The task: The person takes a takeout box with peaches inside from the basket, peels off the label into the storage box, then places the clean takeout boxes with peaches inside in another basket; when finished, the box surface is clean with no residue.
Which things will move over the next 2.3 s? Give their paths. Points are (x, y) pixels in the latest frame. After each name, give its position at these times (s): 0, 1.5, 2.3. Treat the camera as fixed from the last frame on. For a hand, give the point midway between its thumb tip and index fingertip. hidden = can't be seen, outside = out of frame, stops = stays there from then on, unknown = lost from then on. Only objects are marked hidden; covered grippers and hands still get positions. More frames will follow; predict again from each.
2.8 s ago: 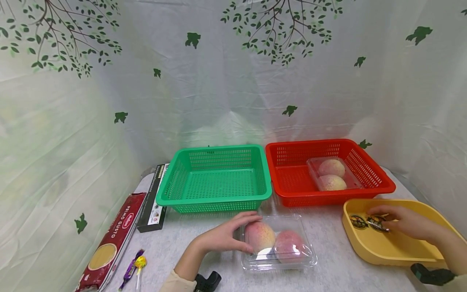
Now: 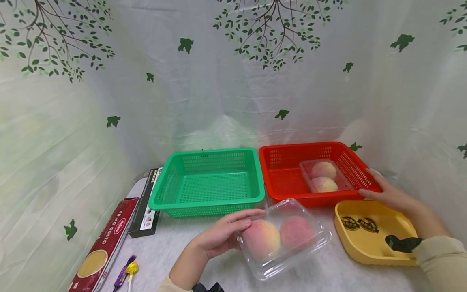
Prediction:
clear plastic takeout box with two peaches: (282, 238) (296, 169) (298, 175)
left hand: (252, 218) (280, 157) (284, 175)

